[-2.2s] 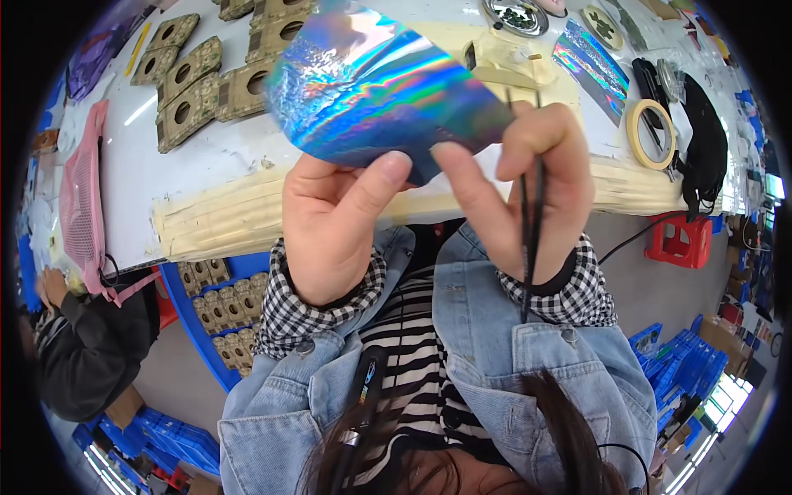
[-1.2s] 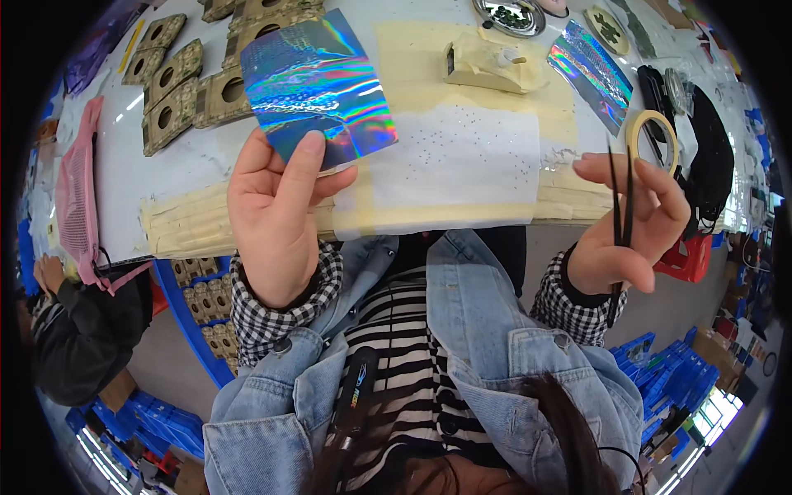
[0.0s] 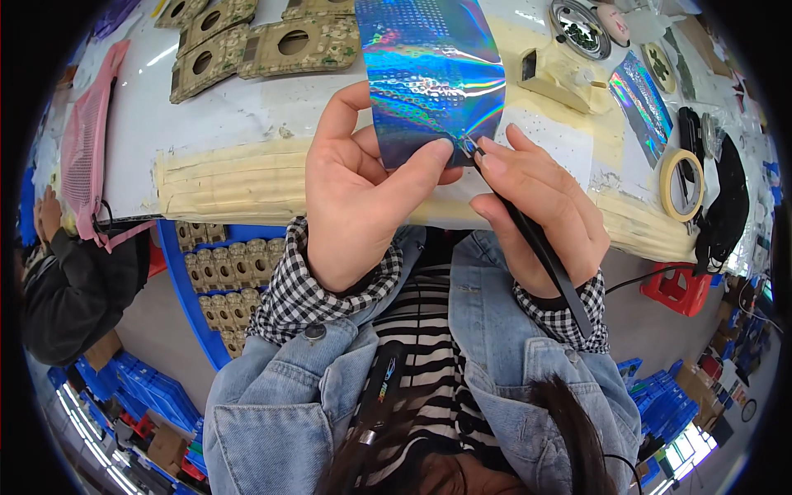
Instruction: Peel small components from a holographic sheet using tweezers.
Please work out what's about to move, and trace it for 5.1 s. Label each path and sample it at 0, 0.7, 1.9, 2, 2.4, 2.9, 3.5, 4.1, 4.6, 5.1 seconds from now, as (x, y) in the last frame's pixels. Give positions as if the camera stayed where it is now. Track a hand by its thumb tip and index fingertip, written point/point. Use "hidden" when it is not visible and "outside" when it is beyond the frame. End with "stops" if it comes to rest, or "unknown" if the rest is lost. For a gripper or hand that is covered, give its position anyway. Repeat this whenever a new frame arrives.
black tweezers: (535, 238) (537, 229) (514, 245) (514, 245) (514, 245) (514, 245) (526, 239) (561, 237) (534, 246) (559, 262)
right hand: (469, 195)/(485, 165) (474, 190)/(490, 157) (454, 204)/(466, 169) (454, 204)/(466, 169) (455, 206)/(465, 169) (462, 207)/(464, 170) (465, 213)/(473, 173) (503, 212)/(515, 178) (491, 210)/(500, 183) (493, 239)/(510, 197)

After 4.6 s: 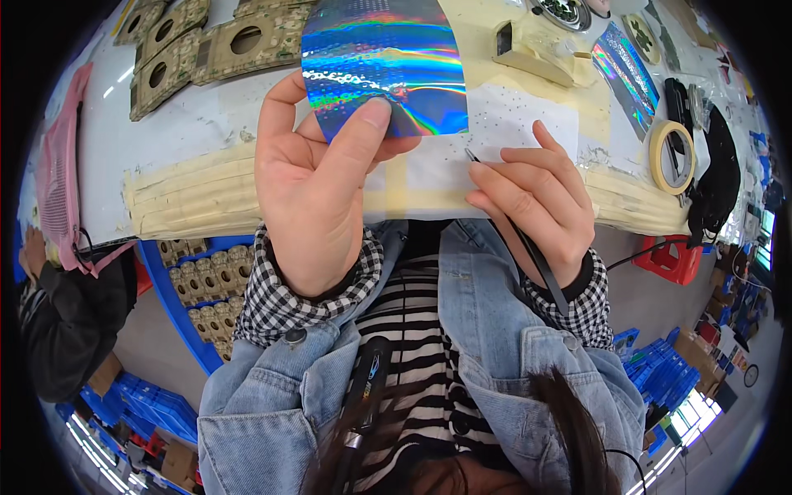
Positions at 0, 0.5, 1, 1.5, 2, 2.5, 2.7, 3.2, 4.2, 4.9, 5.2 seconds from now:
blue holographic sheet: (384, 64) (388, 64) (399, 61) (390, 48) (380, 55) (380, 56) (380, 57) (382, 57) (396, 52) (397, 56) (401, 58)
black tweezers: (522, 233) (551, 253) (511, 231) (512, 230) (526, 220) (497, 237) (496, 238) (512, 231) (524, 225) (528, 223) (531, 220)
left hand: (370, 105)/(332, 69) (390, 116)/(351, 72) (402, 123)/(360, 74) (398, 122)/(353, 76) (400, 124)/(352, 78) unknown
right hand: (473, 197)/(481, 168) (477, 230)/(492, 185) (439, 196)/(439, 147) (429, 190)/(435, 148) (432, 186)/(439, 141) (422, 196)/(427, 150) (423, 196)/(428, 150) (437, 197)/(434, 148) (445, 195)/(444, 148) (437, 196)/(443, 147) (441, 198)/(451, 143)

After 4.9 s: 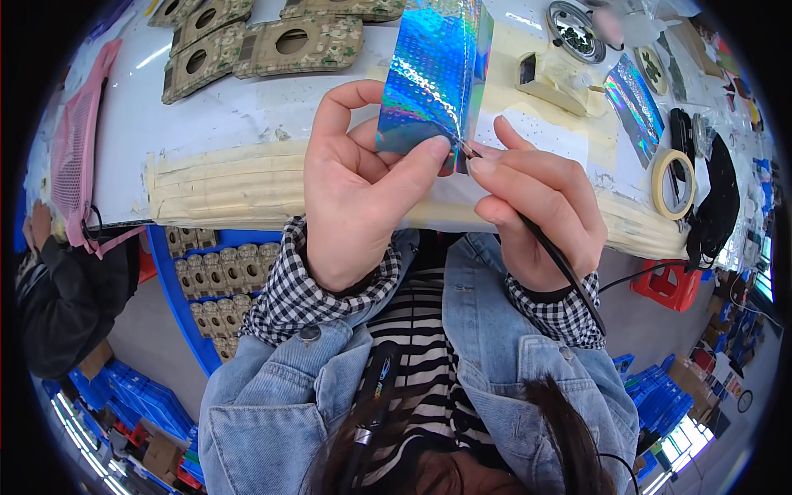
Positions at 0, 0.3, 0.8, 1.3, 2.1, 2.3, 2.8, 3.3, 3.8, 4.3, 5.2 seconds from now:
blue holographic sheet: (436, 77) (439, 79) (433, 94) (415, 81) (412, 84) (427, 91) (437, 85) (437, 81) (429, 81) (422, 75) (414, 76)
black tweezers: (542, 235) (545, 233) (592, 224) (582, 229) (568, 235) (561, 250) (538, 246) (541, 240) (547, 230) (523, 244) (513, 252)
left hand: (438, 144)/(390, 89) (434, 141)/(390, 89) (421, 136)/(378, 85) (411, 133)/(362, 83) (423, 139)/(370, 83) (433, 142)/(379, 86) (437, 144)/(380, 75) (435, 146)/(382, 79) (434, 144)/(384, 84) stops
right hand: (462, 207)/(475, 163) (466, 209)/(482, 160) (528, 205)/(548, 156) (517, 205)/(542, 168) (498, 223)/(521, 177) (488, 228)/(509, 185) (466, 209)/(473, 172) (469, 202)/(474, 163) (468, 196)/(476, 159) (451, 201)/(464, 160) (443, 209)/(456, 168)

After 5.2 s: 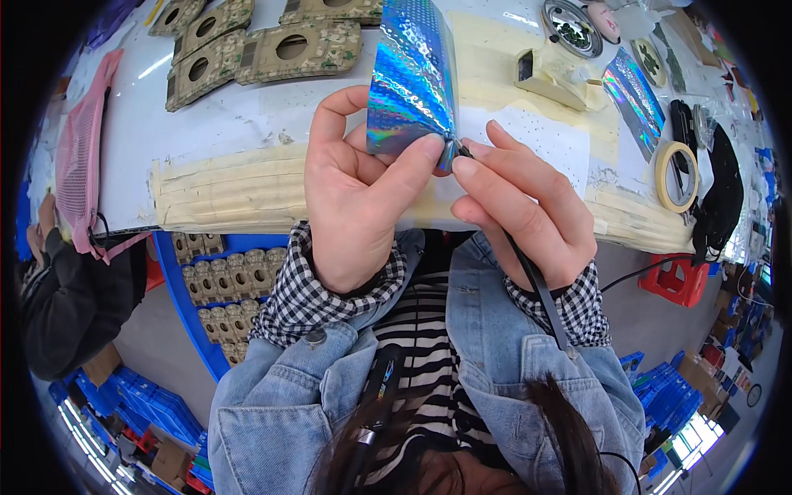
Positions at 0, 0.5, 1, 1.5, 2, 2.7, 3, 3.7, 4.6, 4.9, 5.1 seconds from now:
blue holographic sheet: (413, 77) (411, 80) (410, 80) (412, 80) (431, 83) (351, 77) stops
black tweezers: (517, 247) (524, 244) (514, 248) (514, 247) (538, 256) (525, 256) (520, 255) (521, 248) (534, 243) (540, 242) (542, 242)
left hand: (430, 140)/(381, 89) (430, 141)/(380, 89) (431, 141)/(381, 90) (430, 139)/(380, 89) (420, 132)/(373, 87) (350, 128)/(289, 87) (318, 139)/(245, 113) (462, 220)/(473, 190) (455, 215)/(477, 192) (455, 214)/(479, 192) unknown
right hand: (447, 208)/(458, 165) (453, 207)/(462, 164) (445, 208)/(457, 166) (445, 210)/(457, 167) (467, 221)/(485, 177) (482, 223)/(489, 196) (481, 225)/(488, 197) (488, 218)/(503, 204) (500, 216)/(517, 196) (503, 215)/(521, 192) (503, 215)/(524, 190)

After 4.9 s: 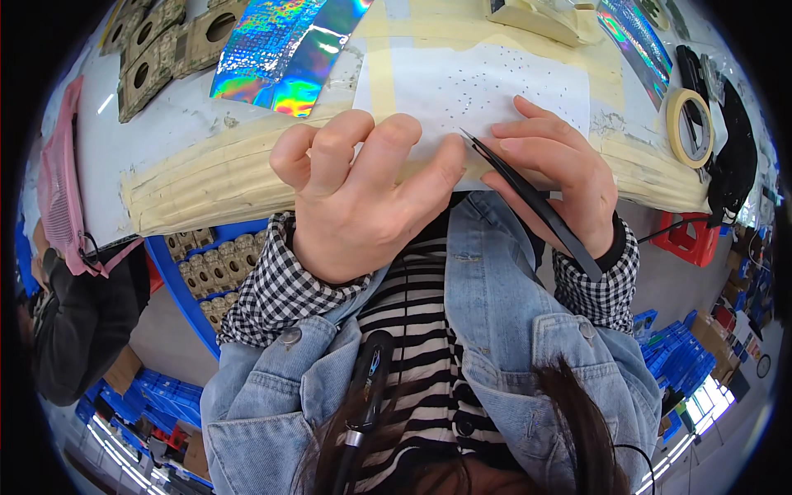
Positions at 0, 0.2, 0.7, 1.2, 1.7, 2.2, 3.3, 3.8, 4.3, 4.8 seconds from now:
black tweezers: (536, 202) (538, 202) (539, 201) (553, 195) (580, 174) (578, 171) (577, 167) (578, 167) (586, 164) (594, 167)
right hand: (489, 172)/(506, 142) (489, 172)/(508, 139) (490, 169)/(510, 137) (501, 161)/(525, 130) (551, 173)/(532, 144) (559, 166)/(527, 149) (548, 153)/(528, 148) (548, 154)/(526, 148) (563, 150)/(538, 143) (572, 151)/(546, 146)

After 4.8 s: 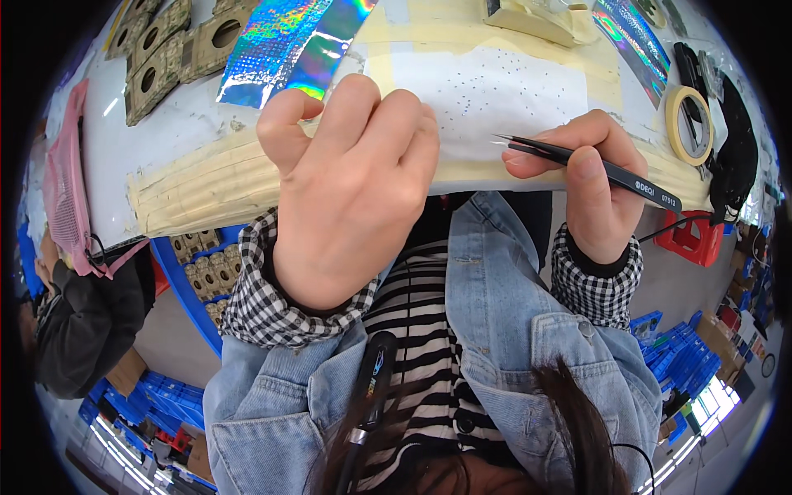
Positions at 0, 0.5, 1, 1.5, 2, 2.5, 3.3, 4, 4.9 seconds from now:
black tweezers: (590, 165) (595, 164) (603, 171) (600, 168) (573, 172) (585, 128) (579, 121) (560, 193) (609, 189)
left hand: (394, 150)/(426, 118) (395, 130)/(403, 117) (396, 170)/(420, 139) (380, 131)/(399, 113) (419, 124)/(428, 108) (437, 132)/(444, 127) (429, 128)/(447, 120) (408, 162)/(437, 142) (412, 156)/(462, 123)
right hand: (568, 149)/(543, 145) (577, 150)/(550, 142) (582, 152)/(556, 147) (581, 153)/(553, 148) (528, 177)/(521, 120) (585, 113)/(516, 104) (580, 102)/(508, 101) (502, 177)/(510, 142) (549, 172)/(562, 135)

